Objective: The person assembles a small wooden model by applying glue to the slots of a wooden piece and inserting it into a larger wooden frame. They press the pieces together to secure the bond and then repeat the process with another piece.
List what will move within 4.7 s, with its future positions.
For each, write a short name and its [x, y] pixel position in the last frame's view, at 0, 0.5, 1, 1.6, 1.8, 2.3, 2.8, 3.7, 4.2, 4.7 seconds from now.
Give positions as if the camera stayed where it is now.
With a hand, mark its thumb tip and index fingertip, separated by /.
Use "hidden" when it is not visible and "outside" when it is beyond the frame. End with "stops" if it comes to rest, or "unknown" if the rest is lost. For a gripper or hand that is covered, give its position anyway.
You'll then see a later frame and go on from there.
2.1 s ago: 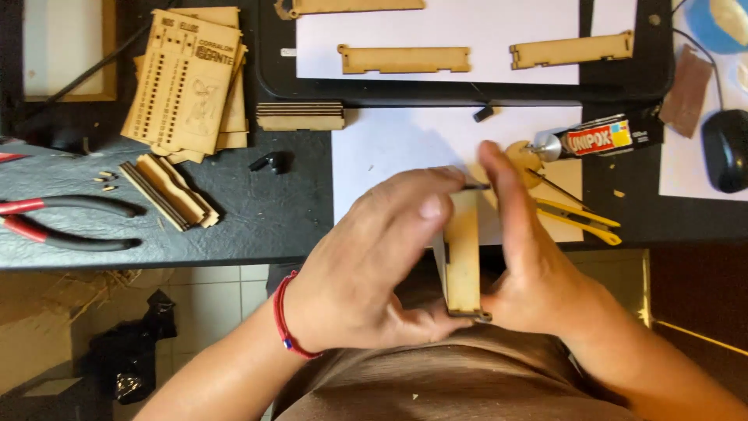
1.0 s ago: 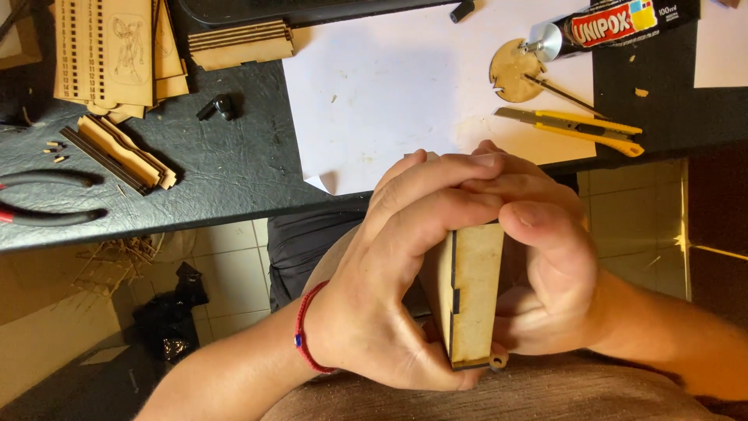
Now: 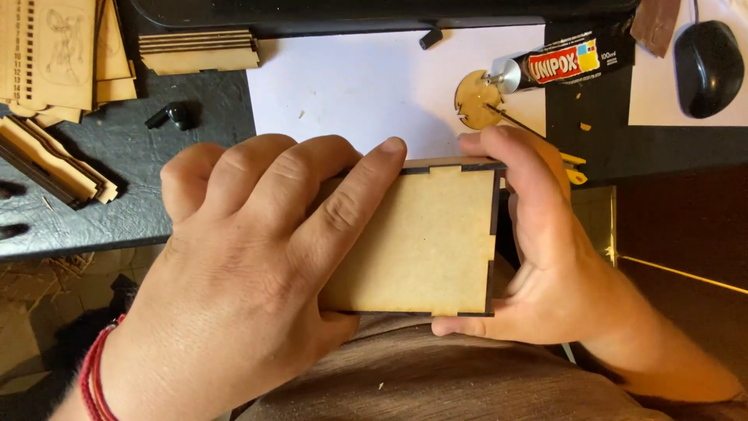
open wooden box frame: [409, 241] [427, 271] [441, 273] [438, 299] [484, 302] [458, 244] [418, 200] [416, 191] [353, 147] [334, 140]
left hand: [363, 320]/[387, 148] [312, 312]/[291, 163] [364, 357]/[328, 191] [362, 380]/[330, 208] outside/[344, 186] [330, 259]/[346, 182] [311, 131]/[335, 138] [343, 188]/[305, 79] [331, 97]/[351, 83] [206, 147]/[201, 127]
right hand: [437, 330]/[485, 132] [479, 356]/[546, 174] [460, 341]/[612, 178] [485, 387]/[546, 206] [569, 359]/[592, 159] [587, 209]/[454, 183] [541, 197]/[384, 197] [483, 207]/[468, 131] [435, 251]/[413, 214] [489, 236]/[470, 206]

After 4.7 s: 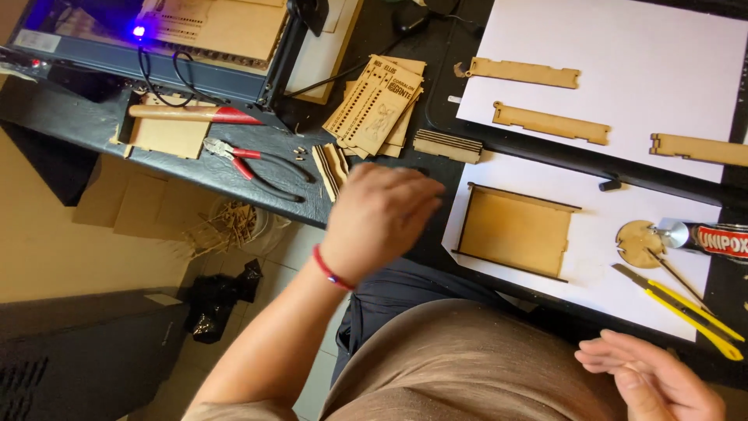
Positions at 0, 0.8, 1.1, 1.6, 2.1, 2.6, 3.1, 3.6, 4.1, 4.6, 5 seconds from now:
notched wooden side piece: hidden hidden [506, 383] [572, 357] [617, 202] [616, 208] [615, 209] [647, 207] [615, 294] [630, 378] outside
thin wooden glue applicator stick: [677, 277] [677, 277] [677, 277] [658, 264] [663, 259] [632, 254] [646, 267] [740, 304] outside outside outside
left hand: [437, 199]/[440, 188] [347, 228]/[314, 128] outside/[512, 347] [548, 339]/[558, 332] [588, 235]/[587, 234] [596, 252]/[597, 230] [596, 256]/[598, 228] [605, 236]/[639, 226] [595, 314]/[594, 324] [605, 403]/[583, 411] [573, 409]/outside
right hand: [619, 368]/[605, 332] [599, 384]/[586, 354] [660, 328]/[660, 296] [684, 282]/[681, 294] [685, 276]/[676, 274] [659, 281]/[653, 274] [666, 275]/[652, 272] outside/[730, 322] outside outside outside

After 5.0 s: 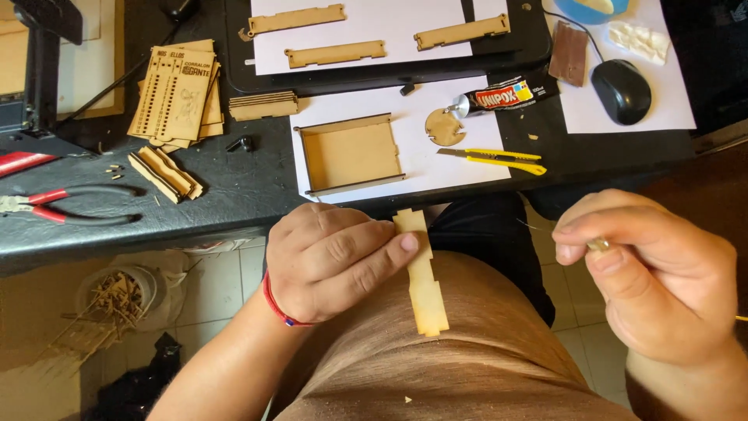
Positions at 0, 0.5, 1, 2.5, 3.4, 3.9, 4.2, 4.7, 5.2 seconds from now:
notched wooden side piece: [421, 272] [440, 234] [446, 236] [452, 245] [459, 252] [457, 251] [461, 252] [456, 253] [453, 247]
thin wooden glue applicator stick: [598, 246] [522, 238] [476, 219] [505, 192] [484, 196] [502, 202] [488, 206] [495, 206] [513, 184]
left hand: [402, 241]/[413, 239] [442, 267]/[438, 267] [448, 270]/[444, 271] [450, 277]/[434, 289] [452, 282]/[423, 302] [451, 282]/[433, 298] [457, 284]/[427, 302] [450, 282]/[425, 301] [450, 280]/[438, 289]
right hand: [602, 254]/[570, 233] [525, 242]/[514, 232] [496, 225]/[483, 210] [540, 193]/[531, 182] [517, 196]/[504, 184] [528, 193]/[521, 187] [522, 199]/[506, 190] [527, 200]/[516, 191] [549, 185]/[533, 176]

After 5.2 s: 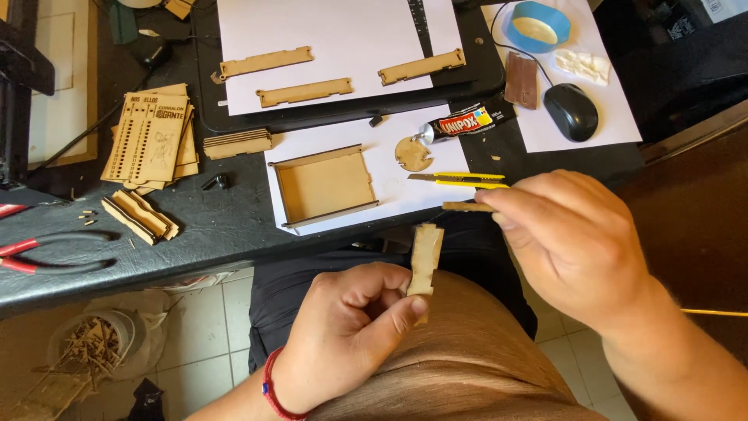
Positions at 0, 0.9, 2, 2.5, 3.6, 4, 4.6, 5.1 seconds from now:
notched wooden side piece: [423, 269] [418, 263] [397, 237] [361, 236] [395, 130] [395, 129] [395, 130] [384, 126]
thin wooden glue applicator stick: [469, 207] [453, 269] [463, 246] [439, 160] [427, 152] [422, 146] [421, 155] [419, 159]
left hand: [422, 301]/[412, 311] [408, 281]/[408, 301] [388, 257]/[397, 269] [357, 255]/[366, 265] [378, 140]/[387, 148] [379, 140]/[387, 147] [379, 141]/[389, 150] [370, 142]/[383, 153]
right hand: [503, 205]/[488, 198] [478, 260]/[466, 250] [488, 243]/[477, 233] [455, 167]/[455, 168] [441, 158]/[439, 159] [436, 153]/[431, 157] [435, 162]/[432, 164] [435, 167]/[432, 167]

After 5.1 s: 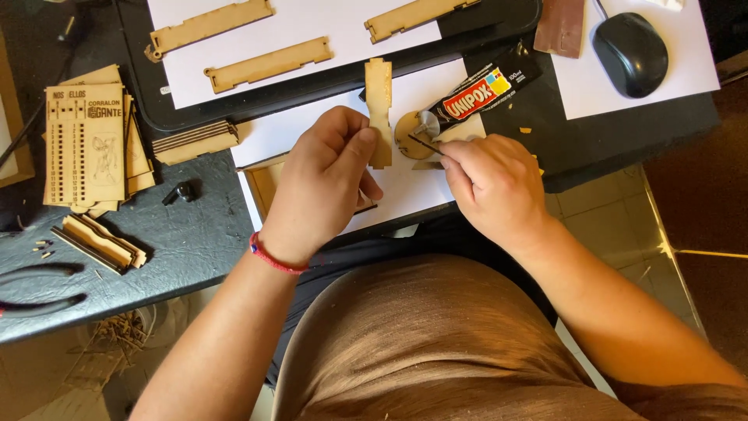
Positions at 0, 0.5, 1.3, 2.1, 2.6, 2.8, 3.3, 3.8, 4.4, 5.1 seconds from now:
notched wooden side piece: [379, 113] [359, 140] [346, 156] [345, 171] [345, 174] [345, 176] [339, 180] [344, 186] stops
thin wooden glue applicator stick: [427, 144] [447, 121] [420, 140] [419, 158] [438, 151] [430, 153] [454, 211] [434, 165] [425, 154] [424, 155]
left hand: [361, 138]/[380, 148] [340, 159]/[359, 167] [334, 175]/[335, 197] [325, 190]/[342, 203] [325, 193]/[342, 206] [324, 195]/[342, 208] [320, 199]/[338, 210] [323, 205]/[339, 219] stops
right hand: [448, 153]/[443, 154] [472, 132]/[462, 126] [431, 150]/[430, 148] [440, 172]/[432, 174] [464, 168]/[447, 165] [455, 173]/[439, 168] [486, 234]/[464, 231] [464, 182]/[444, 171] [451, 173]/[435, 165] [449, 176]/[432, 164]

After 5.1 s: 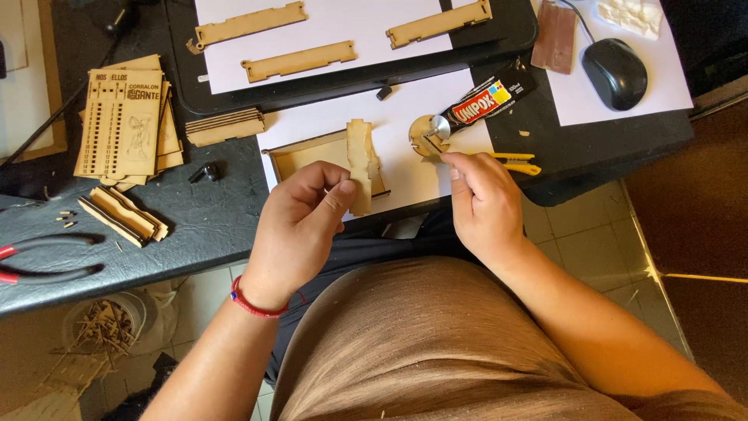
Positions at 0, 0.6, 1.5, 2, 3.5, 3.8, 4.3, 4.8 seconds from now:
notched wooden side piece: [360, 167] [363, 169] [404, 204] [405, 208] [410, 214] [408, 218] [408, 223] [410, 224]
thin wooden glue applicator stick: [435, 146] [453, 113] [442, 226] [445, 231] [443, 241] [430, 263] [435, 244] [443, 243]
left hand: [341, 184]/[355, 197] [343, 188]/[357, 201] [386, 228]/[397, 236] [397, 230]/[392, 254] [399, 236]/[398, 259] [398, 239]/[394, 262] stops
right hand: [457, 166]/[442, 155] [487, 150]/[467, 127] [479, 218]/[462, 210] [487, 227]/[467, 219] [478, 231]/[459, 224] [465, 249]/[445, 245] [465, 233]/[451, 228] [477, 236]/[460, 229]

